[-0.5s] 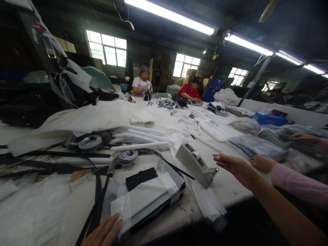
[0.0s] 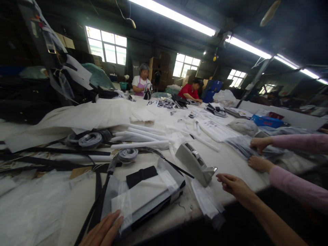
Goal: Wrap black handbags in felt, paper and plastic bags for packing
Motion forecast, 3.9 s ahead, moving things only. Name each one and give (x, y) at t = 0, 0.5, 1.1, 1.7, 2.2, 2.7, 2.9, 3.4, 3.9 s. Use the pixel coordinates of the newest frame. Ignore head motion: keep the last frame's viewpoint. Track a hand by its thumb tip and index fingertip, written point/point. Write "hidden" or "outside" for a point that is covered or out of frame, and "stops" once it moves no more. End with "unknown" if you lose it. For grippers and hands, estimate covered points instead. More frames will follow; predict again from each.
black handbag in white wrapping: hidden hidden (139, 202) (145, 197) (148, 190) (146, 194) (144, 195) (145, 196) (143, 193)
piece of clear tape: (217, 176) (189, 191) (121, 215) (126, 216) (127, 208) (126, 214) (126, 214) hidden hidden
right hand: (218, 174)/(216, 178) (194, 198)/(189, 201) (121, 212)/(122, 208) (122, 211)/(128, 197) (120, 195)/(129, 180) (121, 211)/(124, 190) (121, 194)/(125, 186) (118, 206)/(126, 189) (175, 185)/(176, 180)

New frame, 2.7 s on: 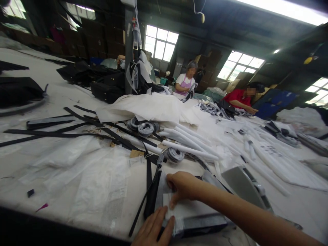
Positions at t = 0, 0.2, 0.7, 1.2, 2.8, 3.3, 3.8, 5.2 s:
black handbag in white wrapping: (194, 206) (192, 206) (192, 208) (193, 205) (211, 186) (211, 192) (212, 197) (210, 203)
narrow clear plastic sleeve: hidden hidden hidden hidden hidden (116, 186) (111, 172) outside
right hand: (171, 211)/(172, 190) (170, 194)/(172, 186) (167, 204)/(174, 189) (246, 224)/(238, 213) unknown

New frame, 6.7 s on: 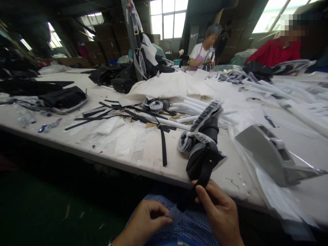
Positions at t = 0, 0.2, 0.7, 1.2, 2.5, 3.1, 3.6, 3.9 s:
black handbag in white wrapping: (203, 143) (204, 144) (203, 144) (204, 141) (204, 137) (204, 139) (203, 141) (202, 141)
narrow clear plastic sleeve: (174, 217) (174, 217) (179, 212) (194, 195) (194, 179) (199, 173) (198, 174) (193, 185)
left hand: (172, 221)/(171, 221) (172, 222)/(171, 221) (186, 205)/(186, 205) (200, 178)/(197, 176) (196, 162)/(193, 156) (197, 182)/(202, 176) (198, 187)/(207, 182) (190, 182)/(191, 180)
right hand: (196, 188)/(193, 183) (195, 188)/(192, 183) (194, 186)/(191, 181) (211, 185)/(207, 176) (200, 169)/(197, 177) (201, 169)/(197, 180) (200, 168)/(199, 181) (202, 168)/(194, 177)

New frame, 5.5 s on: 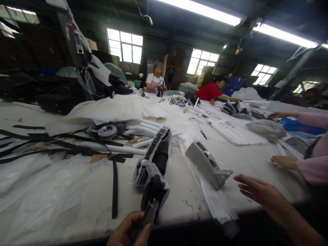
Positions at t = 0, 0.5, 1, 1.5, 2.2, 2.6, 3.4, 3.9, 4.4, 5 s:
black handbag in white wrapping: hidden hidden (150, 174) (150, 173) (151, 173) (152, 175) (150, 177) (146, 172) (143, 176) (143, 176)
piece of clear tape: hidden (232, 185) (150, 228) (148, 211) (150, 221) (150, 219) (150, 219) hidden hidden hidden
right hand: (242, 177)/(237, 178) (235, 191)/(234, 188) (151, 229)/(152, 238) (147, 209)/(158, 226) (154, 220)/(156, 224) (150, 217)/(154, 223) (156, 221)/(159, 228) (141, 214)/(138, 213) (146, 219)/(138, 209) (151, 217)/(147, 226)

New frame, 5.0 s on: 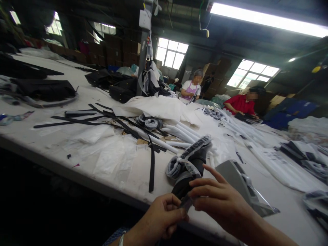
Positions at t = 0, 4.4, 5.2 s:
black handbag in white wrapping: (190, 169) (201, 174) (210, 180)
narrow clear plastic sleeve: hidden (176, 232) outside
left hand: (191, 210)/(183, 209) (181, 216)/(178, 215) outside/(174, 243)

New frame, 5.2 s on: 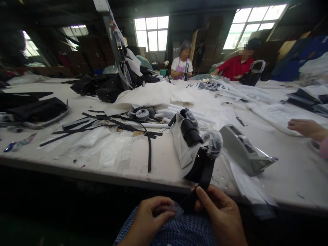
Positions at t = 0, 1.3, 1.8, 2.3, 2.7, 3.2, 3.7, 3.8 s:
black handbag in white wrapping: (195, 147) (194, 144) (189, 142) (186, 142) (187, 138) (186, 139) (184, 139) (182, 140)
narrow clear plastic sleeve: (173, 210) (195, 207) (186, 205) (184, 194) (188, 187) (185, 187) (186, 174) (185, 173)
left hand: (177, 215)/(175, 206) (197, 203)/(192, 200) (183, 204)/(179, 198) (183, 174)/(183, 174) (187, 163)/(186, 164) (187, 172)/(185, 170) (185, 177)/(191, 170) (185, 176)/(192, 175)
right hand: (195, 190)/(193, 193) (202, 202)/(199, 195) (190, 183)/(190, 187) (199, 182)/(190, 178) (194, 172)/(191, 170) (190, 169)/(191, 178) (188, 164)/(191, 181) (189, 166)/(188, 182)

